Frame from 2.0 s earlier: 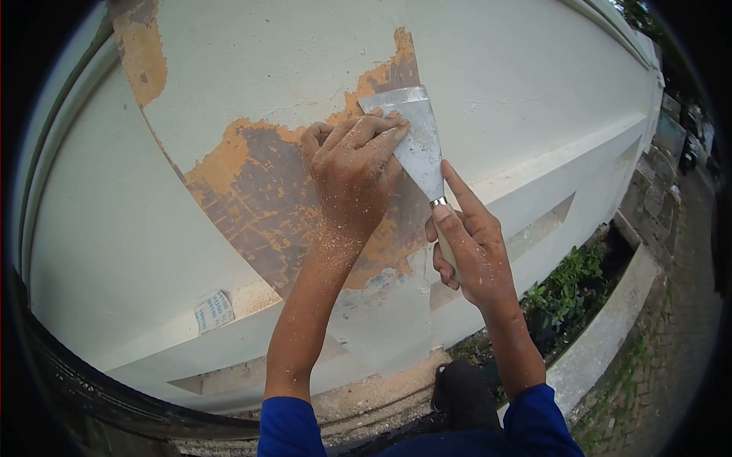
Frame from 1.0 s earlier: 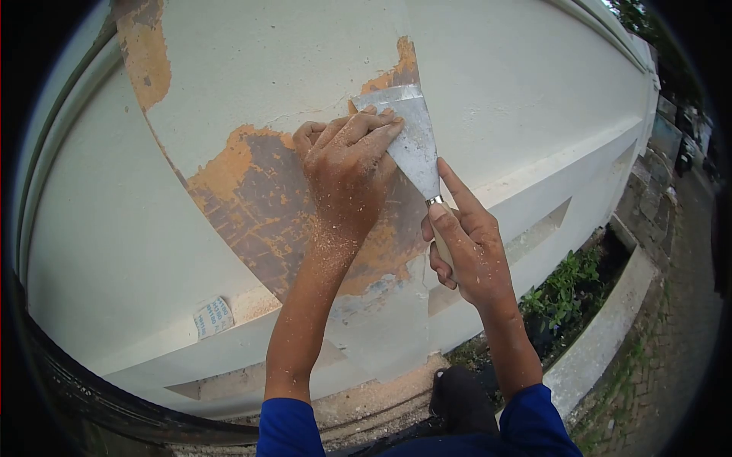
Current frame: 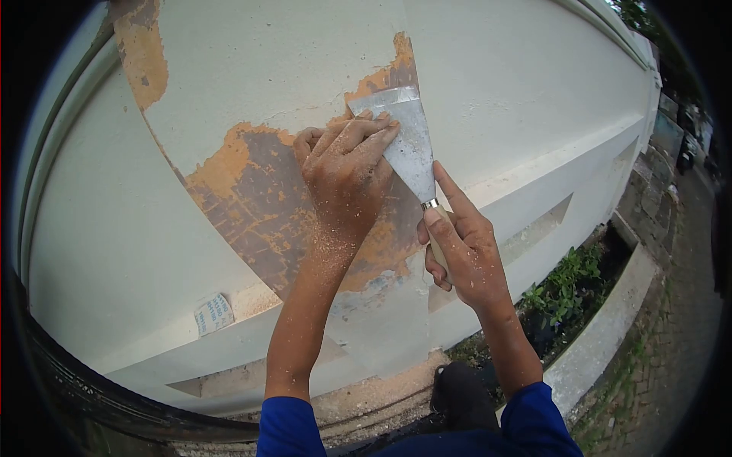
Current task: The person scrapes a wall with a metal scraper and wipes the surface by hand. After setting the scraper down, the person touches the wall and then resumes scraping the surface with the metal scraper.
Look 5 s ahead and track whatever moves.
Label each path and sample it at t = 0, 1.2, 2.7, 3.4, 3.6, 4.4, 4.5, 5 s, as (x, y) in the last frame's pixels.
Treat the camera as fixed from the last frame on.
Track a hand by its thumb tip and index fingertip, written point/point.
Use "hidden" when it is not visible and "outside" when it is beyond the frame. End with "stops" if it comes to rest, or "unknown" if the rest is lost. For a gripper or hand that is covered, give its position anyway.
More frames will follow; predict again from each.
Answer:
metal scraper with pale handle: (414, 161) (417, 156) (429, 156) (432, 161) (431, 160) (434, 145) (438, 160) (436, 144)
left hand: (378, 144)/(392, 127) (380, 140)/(394, 121) (394, 144)/(409, 127) (394, 141)/(409, 126) (395, 146)/(408, 130) (397, 132)/(411, 115) (399, 142)/(413, 125) (401, 131)/(413, 114)
right hand: (432, 213)/(436, 172) (438, 207)/(438, 168) (451, 206)/(451, 169) (450, 205)/(452, 167) (450, 209)/(450, 170) (457, 194)/(454, 157) (459, 202)/(456, 167) (458, 191)/(458, 154)

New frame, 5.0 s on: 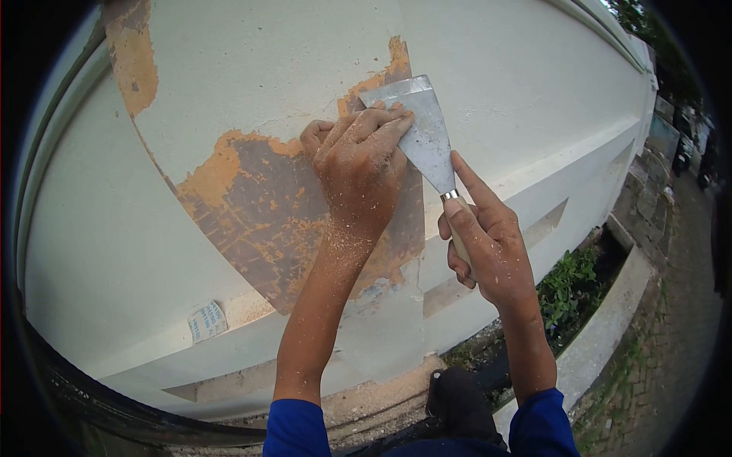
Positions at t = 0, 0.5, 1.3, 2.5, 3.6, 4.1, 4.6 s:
metal scraper with pale handle: (431, 153) (426, 149) (438, 166) (424, 181) (408, 180) (404, 174) (408, 187)
left hand: (396, 139)/(409, 121) (387, 132)/(400, 116) (399, 138)/(416, 126) (385, 163)/(400, 153) (368, 157)/(388, 146) (364, 151)/(384, 139) (360, 159)/(389, 151)
right hand: (454, 202)/(454, 163) (447, 199)/(447, 161) (459, 208)/(457, 173) (439, 232)/(443, 188) (425, 234)/(430, 191) stops

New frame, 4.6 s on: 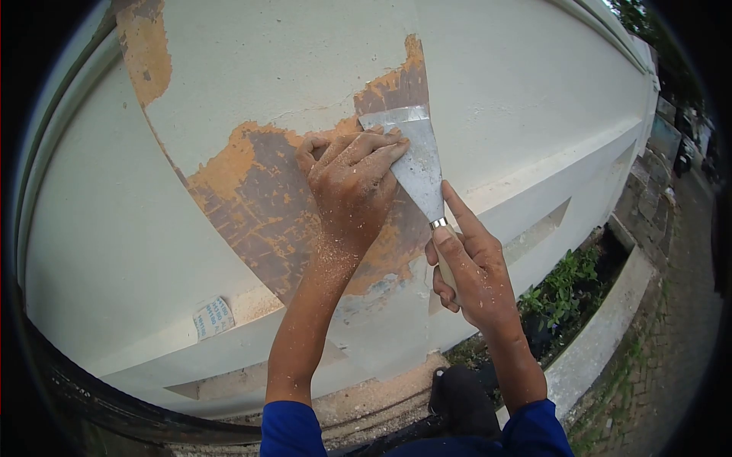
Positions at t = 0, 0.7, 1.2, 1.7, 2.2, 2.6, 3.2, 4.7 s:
metal scraper with pale handle: (423, 182) (425, 158) (428, 167) (429, 168) (431, 147) (433, 160) (422, 159) (444, 148)
left hand: (376, 153)/(405, 146) (379, 127)/(404, 117) (392, 141)/(406, 129) (383, 139)/(409, 133) (393, 121)/(409, 110) (396, 136)/(413, 126) (384, 137)/(403, 126) (406, 121)/(419, 109)

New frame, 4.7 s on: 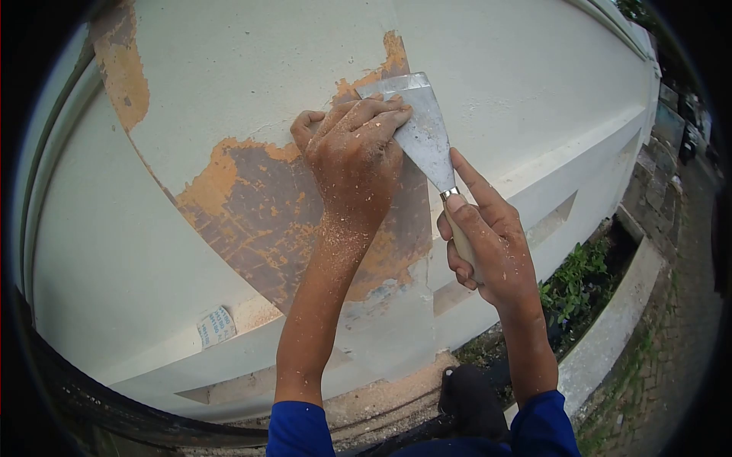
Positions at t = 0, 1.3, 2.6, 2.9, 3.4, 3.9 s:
metal scraper with pale handle: (430, 151) (446, 163) (449, 162) (449, 165) (443, 149) (436, 145)
left hand: (389, 125)/(401, 111) (409, 144)/(422, 131) (408, 139)/(423, 128) (408, 141)/(425, 129) (401, 125)/(418, 112) (391, 121)/(407, 110)
right hand: (453, 198)/(450, 162) (472, 207)/(468, 173) (471, 207)/(468, 173) (470, 209)/(467, 175) (466, 194)/(464, 158) unknown

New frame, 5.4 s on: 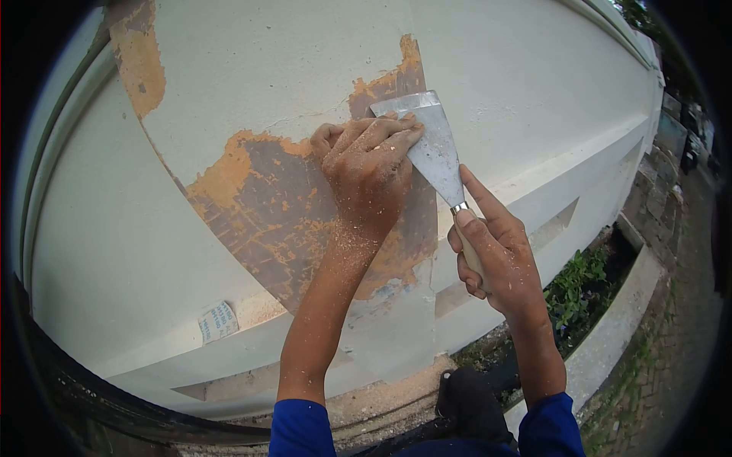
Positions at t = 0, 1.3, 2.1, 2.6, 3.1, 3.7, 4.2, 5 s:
metal scraper with pale handle: (440, 167) (524, 209) (554, 415) (469, 441) outside outside outside (388, 229)
left hand: (404, 140)/(415, 131) (378, 110)/(357, 52) (441, 395)/(458, 386) (439, 450)/(416, 435) (476, 456)/(459, 433) outside/(409, 445) (454, 453)/(439, 428) (356, 214)/(360, 186)
right hand: (461, 213)/(461, 177) (535, 248)/(534, 219) (555, 433)/(560, 415) (481, 454)/(477, 437) outside outside outside (401, 282)/(401, 236)

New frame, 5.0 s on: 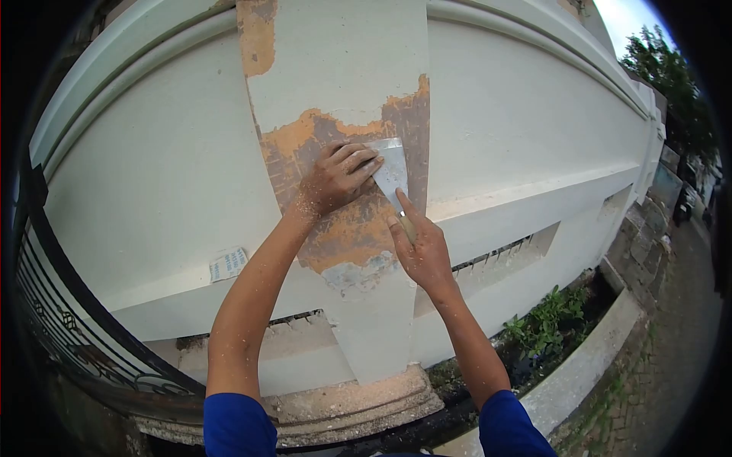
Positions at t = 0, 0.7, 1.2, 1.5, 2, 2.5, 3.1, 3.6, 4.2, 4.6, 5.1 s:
metal scraper with pale handle: (395, 189) (402, 161) (396, 156) (395, 155) (397, 156) (409, 165) (410, 155) (411, 160) (410, 154) (416, 164) (416, 165)
left hand: (373, 180)/(381, 160) (341, 131)/(328, 99) (339, 133)/(330, 104) (338, 135)/(330, 105) stops
right hand: (399, 224)/(403, 189) (404, 202)/(403, 169) (404, 201)/(399, 169) (402, 201)/(396, 167) (401, 200)/(400, 165) (415, 206)/(412, 175) (413, 198)/(414, 165) (414, 203)/(415, 170) (413, 197)/(414, 165) (425, 207)/(419, 176) (420, 206)/(421, 175)

